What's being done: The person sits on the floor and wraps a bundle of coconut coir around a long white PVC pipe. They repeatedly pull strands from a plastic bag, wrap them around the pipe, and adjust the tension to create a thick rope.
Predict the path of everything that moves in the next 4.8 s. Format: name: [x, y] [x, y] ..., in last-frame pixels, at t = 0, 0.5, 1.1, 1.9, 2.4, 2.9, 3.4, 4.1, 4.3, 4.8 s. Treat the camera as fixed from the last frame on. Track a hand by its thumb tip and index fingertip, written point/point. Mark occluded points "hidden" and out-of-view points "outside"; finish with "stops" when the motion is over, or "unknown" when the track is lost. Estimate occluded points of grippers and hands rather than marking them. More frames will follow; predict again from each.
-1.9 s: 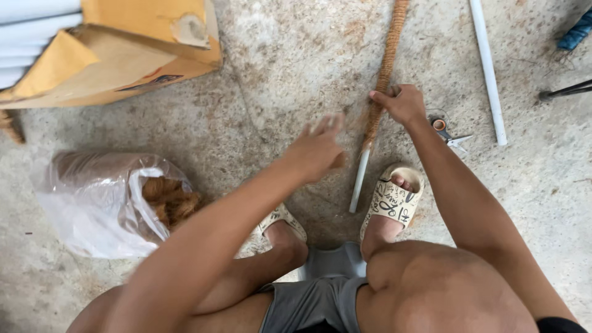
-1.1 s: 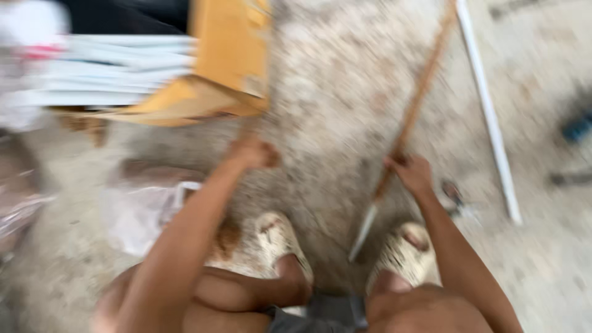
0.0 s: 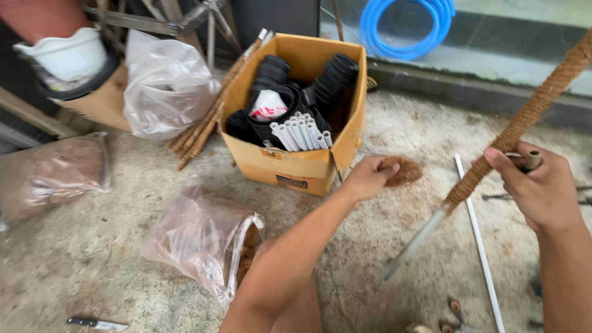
coir-wrapped PVC pipe: [500, 148] [489, 172] [486, 173] [482, 164] [488, 157] [493, 160] [486, 158] [480, 155] [481, 158] [436, 151]
tuft of coconut coir: [401, 171] [416, 186] [425, 201] [427, 200] [442, 190] [434, 188] [426, 186] [433, 199] stops
cardboard thread spool: [525, 161] [532, 181] [532, 177] [517, 175] [525, 174] [535, 180] [522, 175] [510, 174] [518, 174] [528, 178]
left hand: [399, 166]/[400, 162] [416, 182]/[420, 177] [423, 202]/[431, 197] [423, 184]/[432, 207] [457, 185]/[441, 191] [469, 200]/[439, 183] [431, 179]/[434, 177] [433, 183]/[433, 189] [446, 193]/[431, 200] [425, 190]/[409, 198]
right hand: [489, 152]/[487, 154] [485, 168]/[489, 174] [486, 163]/[508, 183] [485, 156]/[483, 160] [498, 149]/[484, 154] [508, 153]/[495, 156] [495, 151]/[485, 157] [485, 151]/[471, 156] [492, 152]/[478, 164] outside

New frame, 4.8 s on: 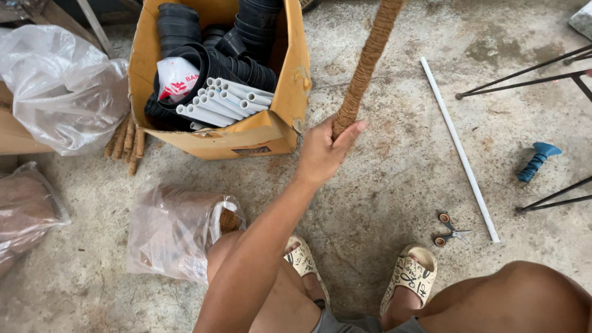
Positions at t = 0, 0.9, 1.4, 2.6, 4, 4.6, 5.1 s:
coir-wrapped PVC pipe: [363, 76] [452, 99] [410, 98] [465, 103] [478, 77] [389, 97] [380, 102]
tuft of coconut coir: [373, 135] [368, 136] [350, 122] [280, 99] [267, 88] [347, 101] [351, 137]
cardboard thread spool: [463, 80] [485, 80] [426, 105] [490, 78] [486, 85] [404, 105] [398, 108]
left hand: [362, 126]/[351, 139] [362, 134]/[371, 128] [353, 118]/[354, 110] [273, 90]/[276, 83] [256, 82]/[264, 74] [334, 96]/[348, 87] [360, 119]/[359, 115]
right hand: [558, 61]/[549, 68] [431, 89]/[428, 79] [378, 116]/[382, 116] [437, 85]/[448, 87] [445, 88]/[449, 93] [359, 117]/[364, 108] [360, 130]/[360, 125]

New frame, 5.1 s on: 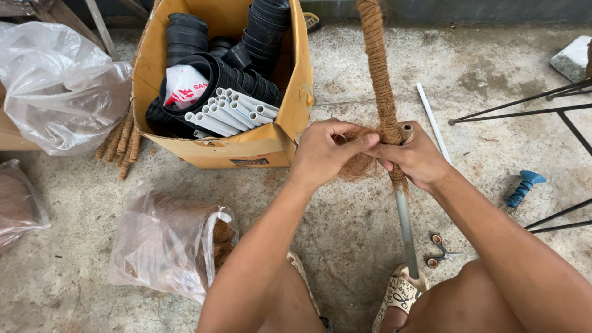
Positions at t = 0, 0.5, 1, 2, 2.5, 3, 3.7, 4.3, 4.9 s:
coir-wrapped PVC pipe: [388, 125] [400, 131] [408, 128] [400, 133] [416, 131] [423, 123] [455, 116] [441, 117] [413, 115]
tuft of coconut coir: [359, 155] [368, 157] [370, 160] [368, 155] [378, 156] [385, 142] [307, 136] [344, 138] [377, 156]
cardboard thread spool: [405, 131] [416, 130] [427, 135] [419, 136] [435, 128] [443, 130] [483, 104] [471, 100] [433, 108]
left hand: [370, 139]/[367, 135] [358, 139]/[374, 127] [376, 146]/[378, 120] [378, 144]/[386, 123] [380, 133]/[392, 129] [378, 133]/[394, 130] [309, 122]/[314, 120] [344, 132]/[353, 128] [390, 144]/[394, 142]
right hand: [368, 150]/[367, 145] [382, 146]/[379, 143] [386, 152]/[383, 147] [378, 158]/[382, 159] [393, 149]/[389, 142] [396, 141]/[391, 137] [455, 92]/[450, 109] [437, 91]/[439, 117] [402, 96]/[407, 124]

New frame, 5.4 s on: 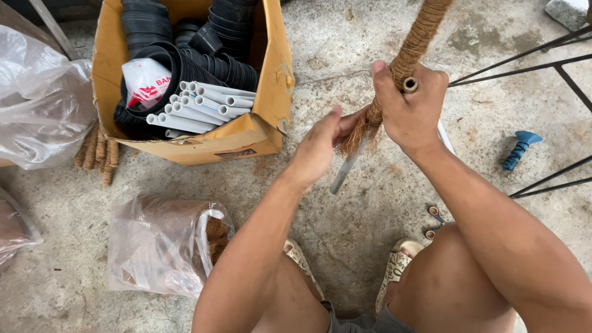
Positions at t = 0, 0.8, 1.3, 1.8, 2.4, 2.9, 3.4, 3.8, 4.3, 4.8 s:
coir-wrapped PVC pipe: [393, 81] [300, 83] [324, 76] [294, 71] [399, 307] outside outside [354, 93] [383, 67] [432, 299]
cardboard thread spool: [410, 85] [561, 52] hidden hidden hidden [409, 204] [416, 169] [398, 190] hidden hidden
left hand: [342, 104]/[370, 110] [321, 120]/[313, 123] [308, 140]/[292, 131] [267, 115]/[251, 110] [330, 271]/[337, 261] outside [273, 303]/[265, 306] [247, 165]/[250, 149] [299, 127]/[292, 121] [363, 271]/[367, 257]
right hand: [378, 64]/[386, 101] [514, 43]/[538, 81] [505, 108]/[511, 119] [404, 328]/[380, 305] [439, 224]/[438, 204] [385, 207]/[395, 213] [389, 172]/[408, 184] [380, 189]/[394, 202] outside/[312, 324] [382, 231]/[410, 219]

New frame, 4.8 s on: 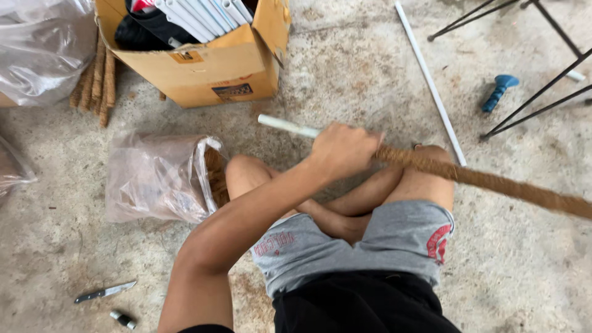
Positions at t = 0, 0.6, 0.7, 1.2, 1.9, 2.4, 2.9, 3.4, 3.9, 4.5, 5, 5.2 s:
coir-wrapped PVC pipe: [435, 166] [383, 210] [377, 209] [379, 49] [171, 63] [334, 18] [411, 164] [379, 163] [354, 120] [335, 5] [332, 25] [360, 8]
cardboard thread spool: hidden [415, 125] [403, 141] [373, 139] [342, 96] hidden hidden hidden hidden [390, 121] [408, 109] [383, 134]
left hand: [370, 148]/[373, 139] [361, 151]/[348, 162] [356, 145]/[341, 157] [273, 97]/[270, 98] [200, 82]/[208, 110] [285, 67]/[279, 67] [369, 156]/[355, 148] [364, 119]/[354, 129] [335, 75]/[332, 81] [327, 99]/[326, 106] [333, 77]/[333, 90] [343, 55]/[342, 72]
right hand: [399, 43]/[425, 33] [391, 127]/[396, 137] [384, 143]/[384, 149] [359, 138]/[369, 153] [321, 95]/[343, 114] [291, 176]/[280, 162] [408, 24]/[428, 30] [396, 140]/[394, 142] [372, 115]/[378, 127] [372, 117]/[381, 131] [390, 102]/[401, 125] [375, 124]/[379, 127]

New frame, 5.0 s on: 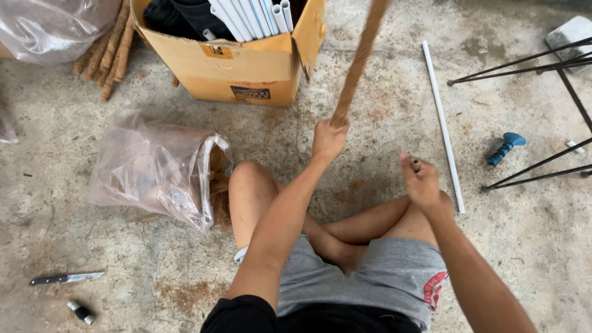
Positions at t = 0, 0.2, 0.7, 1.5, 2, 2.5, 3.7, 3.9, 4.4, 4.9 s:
coir-wrapped PVC pipe: [354, 74] [386, 67] [433, 183] [383, 239] [358, 63] [341, 70] [430, 269] [425, 275] [375, 253] [361, 82]
cardboard thread spool: [415, 166] [394, 190] [419, 123] [392, 187] [364, 170] [365, 163] [451, 188] [449, 199] [372, 173] [363, 164]
left hand: [347, 122]/[344, 134] [362, 105]/[358, 120] [394, 167]/[389, 164] [361, 185]/[356, 185] [318, 141]/[309, 151] [325, 140]/[321, 151] [392, 221]/[386, 219] [391, 224]/[384, 220] [338, 163]/[336, 160] [337, 149]/[330, 160]
right hand: [400, 157]/[406, 180] [387, 180]/[390, 183] [421, 124]/[428, 125] [374, 184]/[378, 202] [351, 166]/[359, 184] [357, 156]/[358, 175] [429, 198]/[449, 203] [421, 202]/[423, 213] [359, 168]/[364, 185] [352, 158]/[359, 177]

